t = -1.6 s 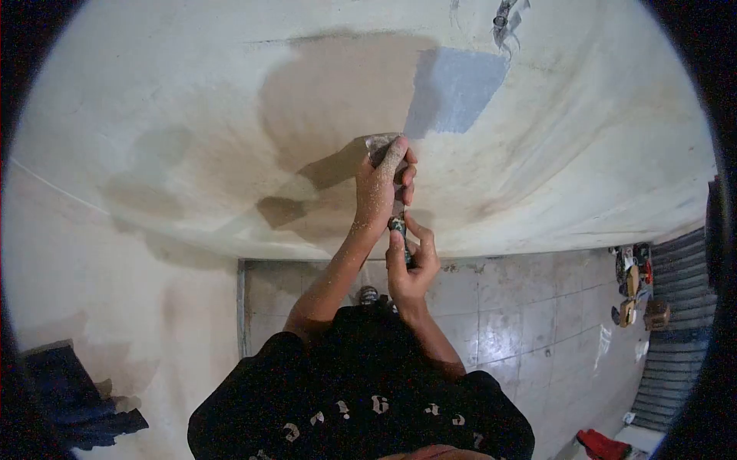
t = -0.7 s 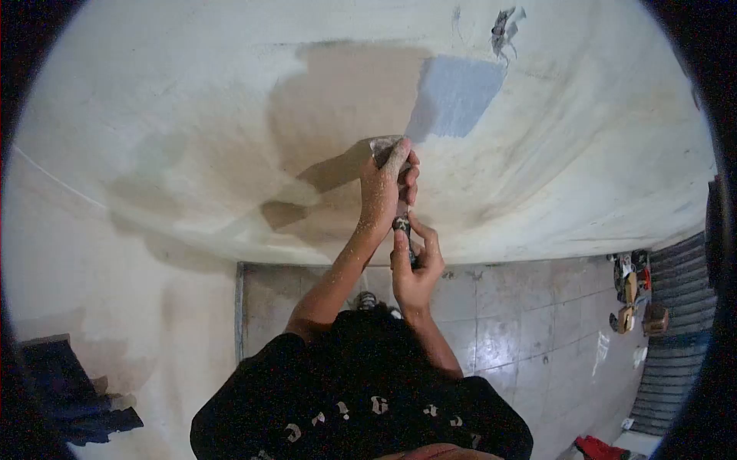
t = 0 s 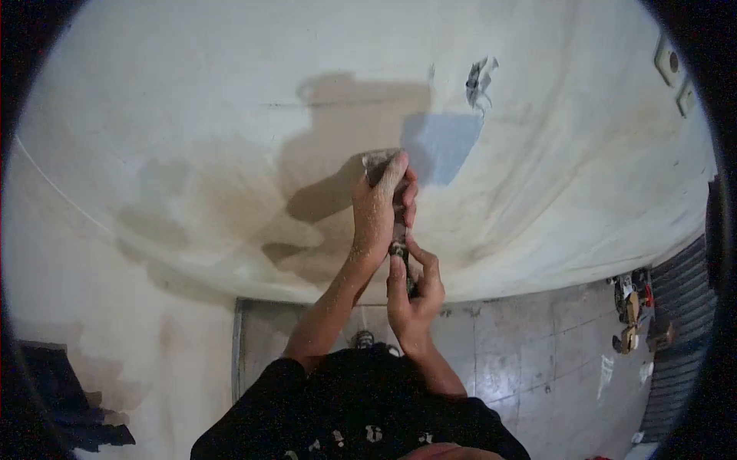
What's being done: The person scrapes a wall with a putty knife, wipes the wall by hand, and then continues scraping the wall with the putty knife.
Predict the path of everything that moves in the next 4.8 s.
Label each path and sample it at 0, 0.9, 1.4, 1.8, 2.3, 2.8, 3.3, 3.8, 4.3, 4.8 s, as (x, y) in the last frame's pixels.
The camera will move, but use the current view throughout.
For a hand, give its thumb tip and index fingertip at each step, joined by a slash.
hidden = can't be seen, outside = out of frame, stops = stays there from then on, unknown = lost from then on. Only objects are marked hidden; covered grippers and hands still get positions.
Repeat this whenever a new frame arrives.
metal putty knife with dark handle: (398, 225) (401, 219) (394, 242) (392, 236) (395, 222) (395, 224) (397, 219) (396, 224) (405, 175) (411, 270)
left hand: (402, 160)/(409, 185) (404, 143)/(412, 169) (396, 184)/(405, 205) (397, 172)/(404, 194) (402, 155)/(409, 179) (403, 152)/(408, 177) (404, 143)/(410, 169) (404, 147)/(409, 172) (411, 96)/(417, 126) (336, 261)/(352, 257)
right hand: (396, 263)/(406, 242) (401, 255)/(411, 232) (395, 271)/(403, 251) (392, 266)/(401, 246) (394, 262)/(403, 242) (395, 259)/(405, 237) (397, 251)/(407, 230) (398, 250)/(408, 231) (406, 222)/(413, 199) (415, 290)/(418, 284)

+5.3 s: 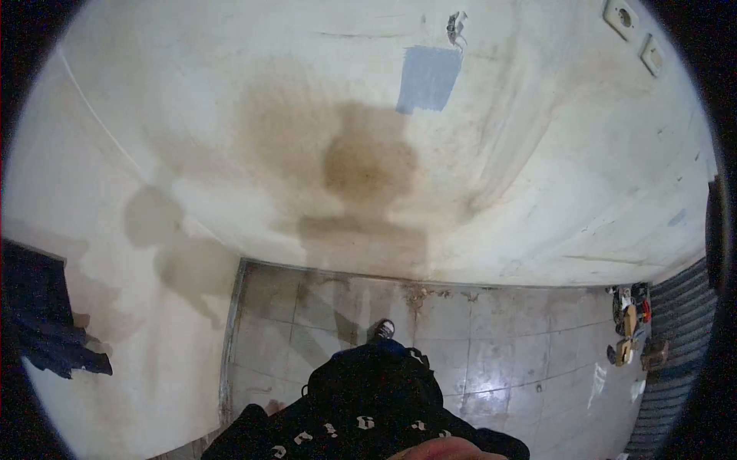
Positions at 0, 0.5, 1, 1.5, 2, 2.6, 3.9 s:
metal putty knife with dark handle: (388, 270) (367, 321) (395, 333) (420, 343) (404, 164) (398, 137) (436, 154)
left hand: (293, 399)/(287, 392) (289, 373)/(298, 380) (285, 428)/(281, 425) (342, 300)/(346, 305) (380, 138)/(391, 137) (397, 88)/(411, 106) (444, 107)/(450, 128)
right hand: (429, 401)/(435, 398) (368, 332)/(371, 335) (413, 428)/(415, 431) (417, 348)/(423, 348) (414, 187)/(416, 169) (401, 166)/(406, 149) (431, 183)/(441, 168)

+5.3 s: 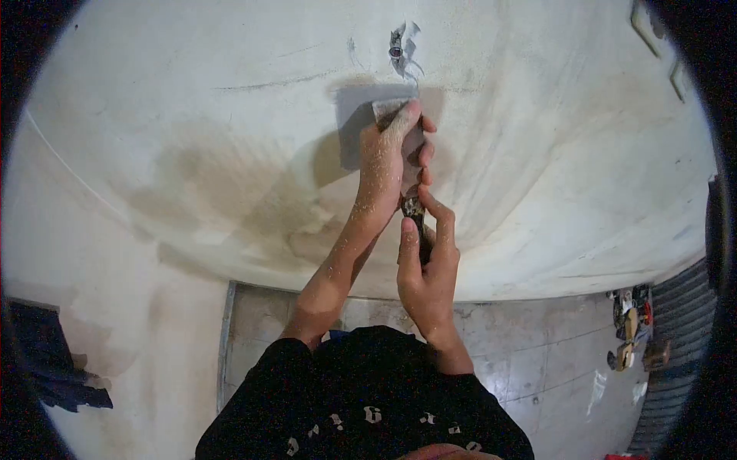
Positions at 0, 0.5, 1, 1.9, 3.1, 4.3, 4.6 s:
metal putty knife with dark handle: (410, 184) (385, 186) (386, 272) (429, 130) (396, 210) (397, 200) (398, 198)
left hand: (416, 100)/(430, 130) (386, 118)/(398, 143) (314, 262)/(320, 270) (301, 290)/(307, 295) (401, 143)/(415, 158) (407, 128)/(419, 150) (409, 125)/(422, 145)
right hand: (409, 222)/(422, 193) (382, 220)/(395, 194) (388, 289)/(395, 287) (414, 179)/(443, 138) (389, 243)/(406, 216) (390, 236)/(404, 213) (391, 232)/(406, 210)

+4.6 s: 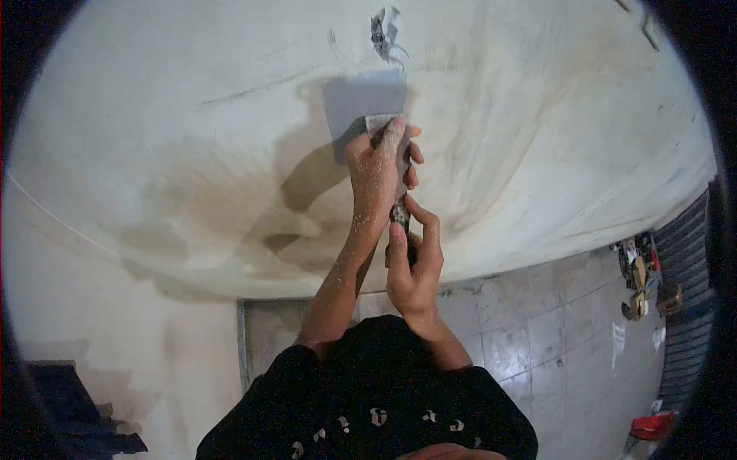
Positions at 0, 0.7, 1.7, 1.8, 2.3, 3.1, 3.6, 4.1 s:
metal putty knife with dark handle: (400, 193) (408, 180) (393, 205) (390, 206) (384, 209) (361, 207) stops
left hand: (399, 120)/(414, 137) (406, 105)/(421, 123) (384, 148)/(396, 165) (380, 147)/(393, 164) (374, 150)/(388, 166) (357, 150)/(368, 167) stops
right hand: (399, 227)/(408, 203) (408, 216)/(419, 190) (398, 239)/(406, 211) (395, 238)/(403, 210) (386, 242)/(392, 218) (356, 233)/(366, 214) stops

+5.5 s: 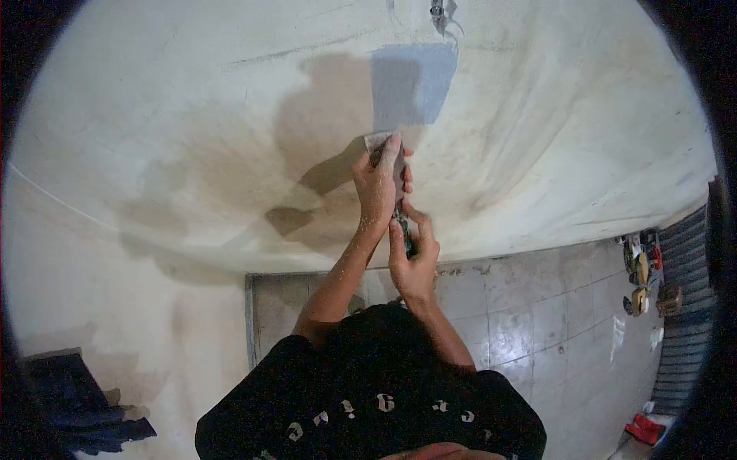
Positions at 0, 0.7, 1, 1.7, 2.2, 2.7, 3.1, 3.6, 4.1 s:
metal putty knife with dark handle: (398, 195) (397, 204) (397, 205) (397, 203) (397, 206) (398, 207) (403, 181) (474, 351) (460, 291)
left hand: (398, 136)/(406, 155) (395, 148)/(402, 164) (391, 148)/(402, 165) (392, 146)/(403, 163) (397, 149)/(405, 161) (398, 152)/(404, 165) (403, 126)/(412, 146) (321, 349)/(315, 344) (329, 162)/(277, 169)
right hand: (396, 222)/(404, 203) (396, 231)/(404, 211) (396, 231)/(405, 211) (393, 235)/(403, 216) (395, 231)/(404, 213) (394, 234)/(404, 216) (401, 211)/(412, 193) (458, 356)/(460, 358) (457, 297)/(458, 305)

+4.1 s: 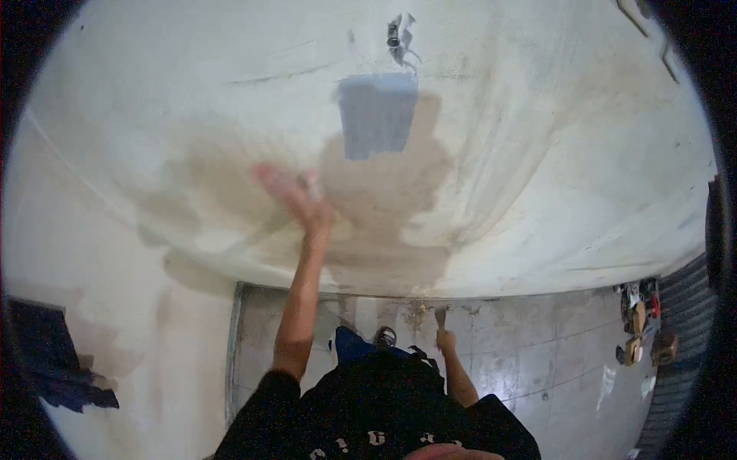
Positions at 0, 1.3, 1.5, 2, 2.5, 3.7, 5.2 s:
metal putty knife with dark handle: (441, 325) (448, 378) (450, 388) (460, 397) (469, 404) (380, 243) (365, 226)
left hand: (310, 174)/(263, 175) (333, 459)/(324, 459) (356, 426)/(350, 430) (381, 443)/(375, 442) (378, 451)/(378, 450) (363, 197)/(382, 191) (367, 168)/(379, 177)
right hand: (437, 331)/(437, 339) (446, 404)/(448, 406) (446, 392)/(450, 394) (490, 444)/(493, 444) (465, 409)/(472, 412) (387, 269)/(385, 260) (363, 253)/(363, 251)

